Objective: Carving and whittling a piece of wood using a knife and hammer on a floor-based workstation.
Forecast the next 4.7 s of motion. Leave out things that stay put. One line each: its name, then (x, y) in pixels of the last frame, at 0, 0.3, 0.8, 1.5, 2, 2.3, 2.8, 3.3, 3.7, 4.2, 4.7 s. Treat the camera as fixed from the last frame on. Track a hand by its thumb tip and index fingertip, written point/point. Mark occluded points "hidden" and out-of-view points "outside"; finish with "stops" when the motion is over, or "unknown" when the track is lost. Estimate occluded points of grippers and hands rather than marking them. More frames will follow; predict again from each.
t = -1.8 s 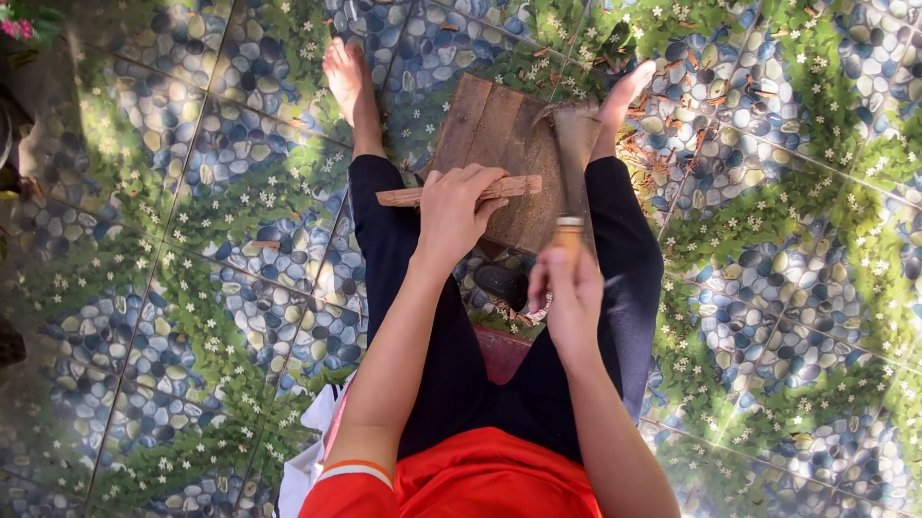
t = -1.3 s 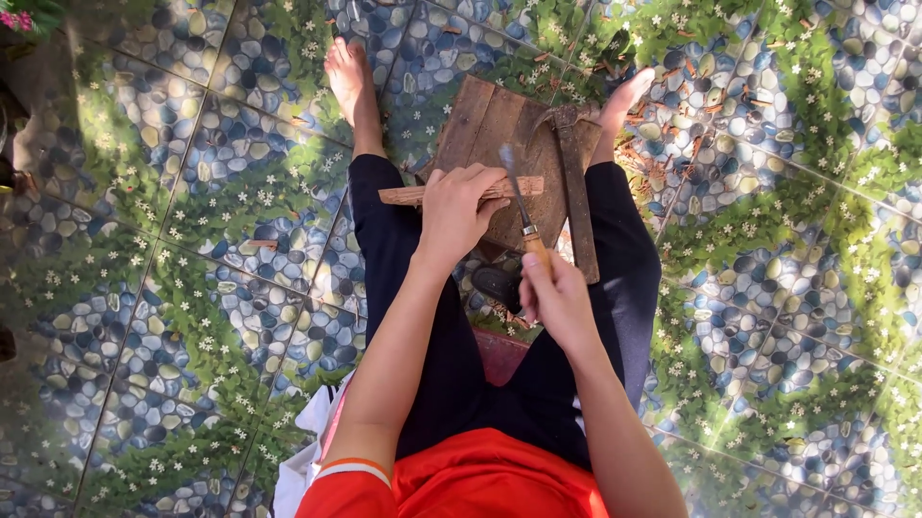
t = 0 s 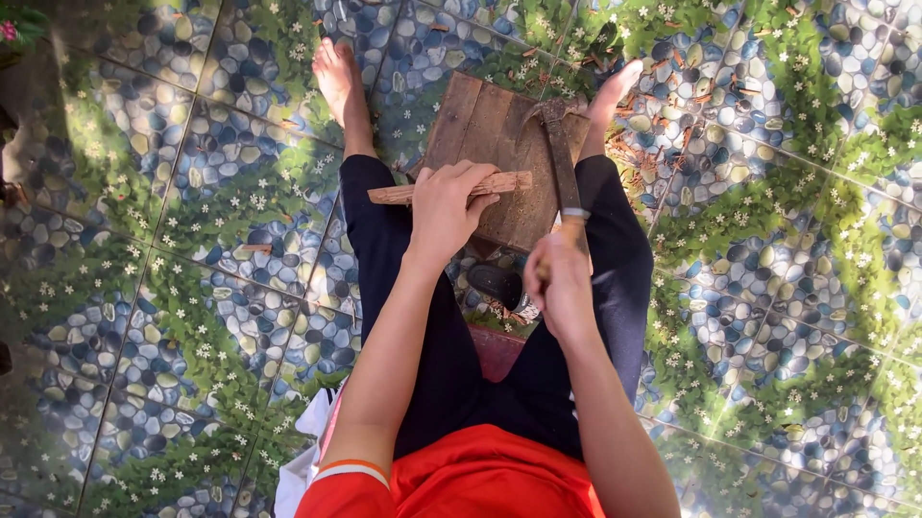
chisel knife with wooden handle: (573, 213) (517, 220) (528, 222) (521, 225) (562, 238) (552, 229) (515, 224) (524, 204) (524, 231) (554, 233) (523, 239)
right hand: (561, 235)/(535, 259) (529, 242)/(518, 272) (530, 247)/(515, 282) (522, 253)/(501, 273) (533, 254)/(512, 270) (515, 256)/(512, 265) (525, 243)/(502, 268) (523, 226)/(517, 253) (515, 256)/(530, 278) (544, 255)/(560, 268) (512, 265)/(536, 280)

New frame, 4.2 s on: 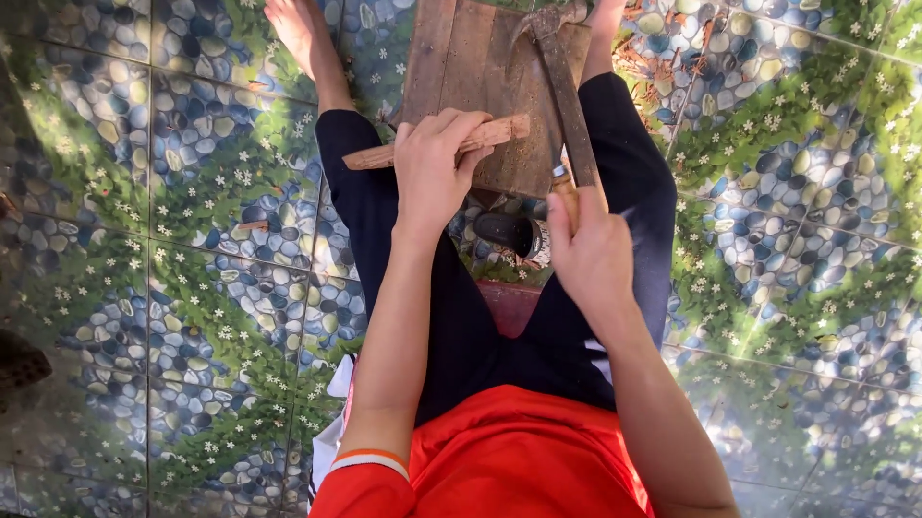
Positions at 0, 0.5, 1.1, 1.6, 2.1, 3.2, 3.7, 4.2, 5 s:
chisel knife with wooden handle: (560, 173) (526, 183) (513, 163) (517, 233) (528, 188) (538, 216) (560, 202) (629, 173) (595, 194)
left hand: (489, 143)/(491, 121) (487, 141)/(487, 119) (478, 147)/(482, 125) (473, 153)/(472, 121) (474, 153)/(473, 122) (472, 161)/(474, 129) (470, 158)/(473, 131) (493, 178)/(469, 149) (496, 189)/(463, 162)
right hand: (550, 200)/(571, 212) (516, 215)/(546, 228) (512, 186)/(508, 219) (515, 260)/(518, 280) (535, 208)/(517, 203) (548, 228)/(526, 237) (574, 214)/(563, 224) (613, 209)/(619, 188) (595, 204)/(600, 201)

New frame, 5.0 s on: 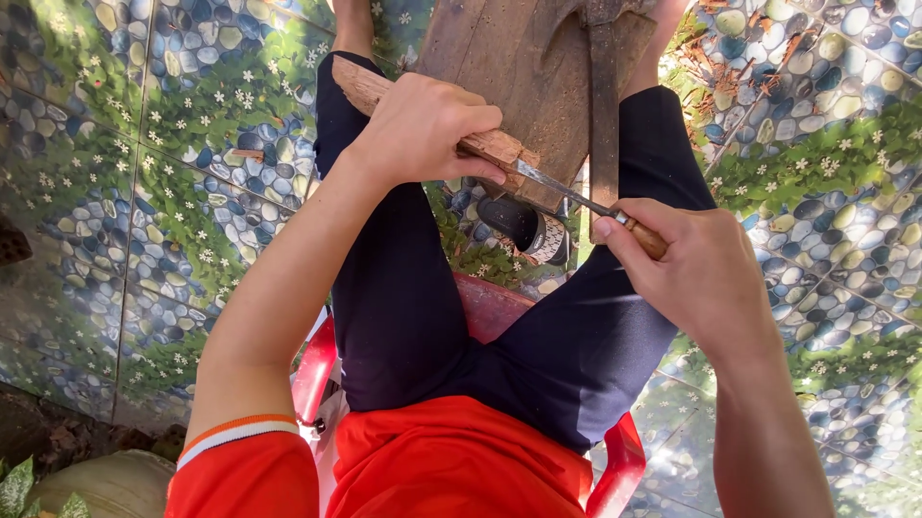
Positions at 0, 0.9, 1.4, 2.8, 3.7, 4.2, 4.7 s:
chisel knife with wooden handle: (609, 213) (604, 202) (567, 222) (595, 189) (583, 208) (607, 181) (616, 188)
left hand: (500, 174)/(467, 134) (532, 166)/(476, 136) (528, 162)/(472, 133) (525, 152)/(493, 117) (527, 154)/(490, 131) (528, 155)/(484, 136) (515, 138)/(481, 140)
right hand: (605, 226)/(613, 222) (592, 202)/(643, 234) (560, 235)/(591, 239) (600, 199)/(619, 190) (583, 213)/(613, 204) (607, 192)/(626, 178) (610, 190)/(634, 201)

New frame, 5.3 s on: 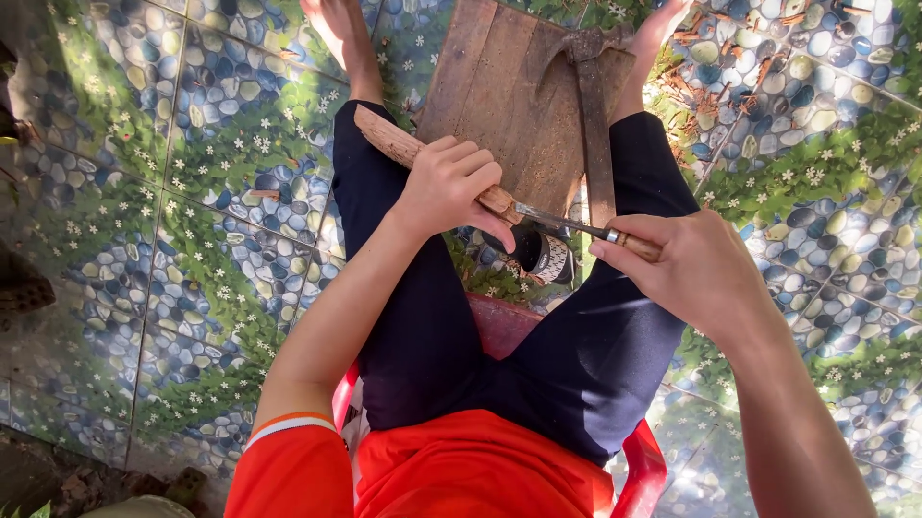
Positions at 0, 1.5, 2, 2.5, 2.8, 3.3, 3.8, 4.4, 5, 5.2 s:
chisel knife with wooden handle: (605, 235) (591, 196) (573, 204) (571, 215) (588, 201) (642, 211) (602, 234) (855, 109) (578, 229) (558, 239)
left hand: (526, 244)/(481, 186) (519, 196)/(478, 196) (511, 189)/(479, 183) (511, 188)/(490, 176) (517, 193)/(488, 183) (531, 228)/(482, 191) (528, 248)/(479, 196) (528, 230)/(467, 188) (532, 195)/(512, 171) (531, 192)/(513, 172)
right hand: (603, 249)/(611, 232) (596, 210)/(603, 193) (575, 224)/(587, 209) (574, 231)/(592, 222) (596, 216)/(607, 204) (641, 222)/(656, 213) (595, 248)/(609, 224) (832, 121)/(855, 108) (583, 236)/(562, 251) (554, 242)/(556, 252)

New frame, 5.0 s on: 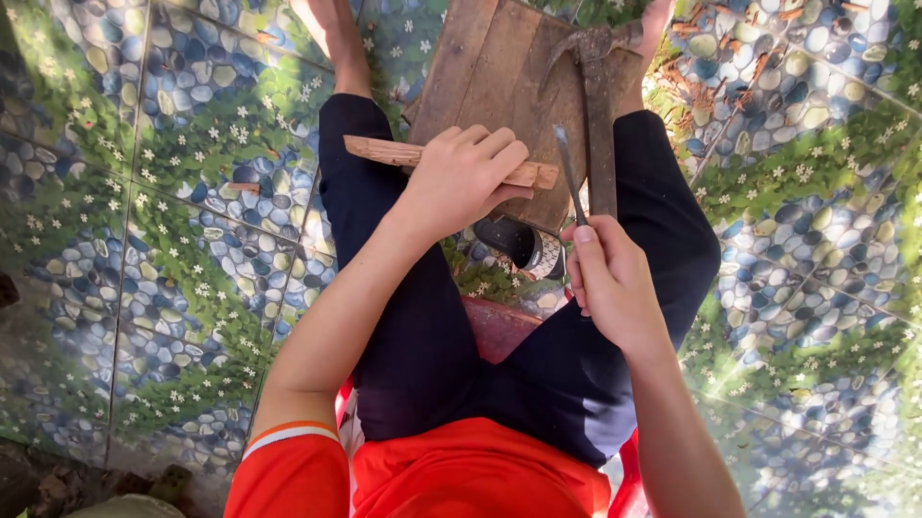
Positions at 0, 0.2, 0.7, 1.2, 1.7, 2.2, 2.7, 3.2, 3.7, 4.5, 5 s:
chisel knife with wooden handle: (581, 220) (561, 232) (550, 218) (547, 228) (544, 232) (541, 234) (556, 258) (545, 257) (535, 254) (534, 243) (684, 321)
left hand: (533, 186)/(513, 162) (532, 183)/(514, 162) (535, 181)/(503, 173) (522, 184)/(506, 173) (519, 183)/(506, 173) (518, 176)/(508, 157) (517, 181)/(508, 158) (521, 176)/(507, 157) (524, 171)/(505, 152) (520, 161)/(504, 145) (528, 169)/(515, 147)
right hand: (587, 228)/(564, 243) (559, 236)/(559, 244) (541, 219)/(541, 253) (534, 235)/(550, 253) (533, 238)/(536, 253) (532, 240)/(541, 246) (557, 267)/(546, 285) (538, 265)/(541, 271) (523, 258)/(534, 260) (522, 250)/(531, 253) (670, 339)/(644, 334)

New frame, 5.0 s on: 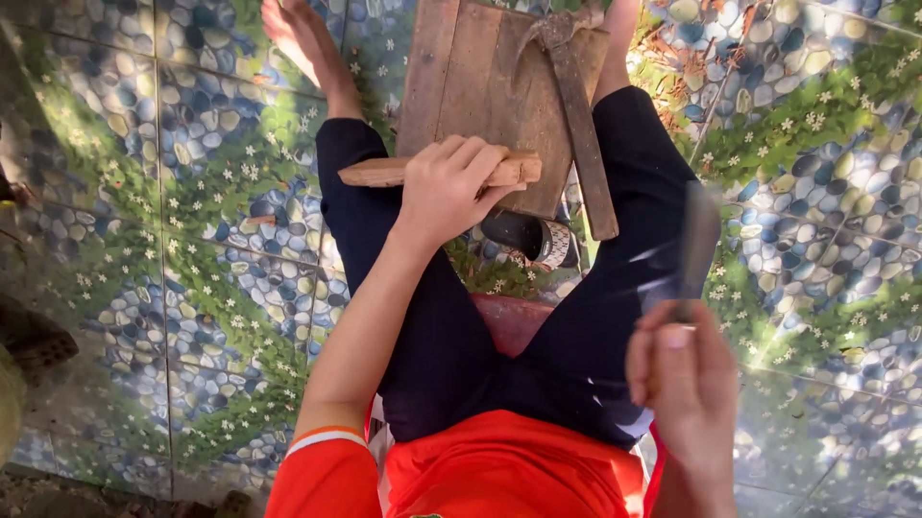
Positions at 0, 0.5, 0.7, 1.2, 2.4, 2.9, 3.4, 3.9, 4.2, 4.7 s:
chisel knife with wooden handle: (686, 305) (784, 319) (784, 350) (779, 384) (763, 444) (713, 418) (707, 434) (723, 441) (724, 441) (597, 267)
right hand: (673, 325)/(648, 323) (754, 318)/(728, 336) (747, 370)/(712, 387) (697, 408)/(694, 412) (680, 479)/(678, 442) (629, 438)/(628, 431) (606, 435)/(615, 451) (627, 451)/(615, 469) (633, 459)/(618, 471) (564, 286)/(565, 293)

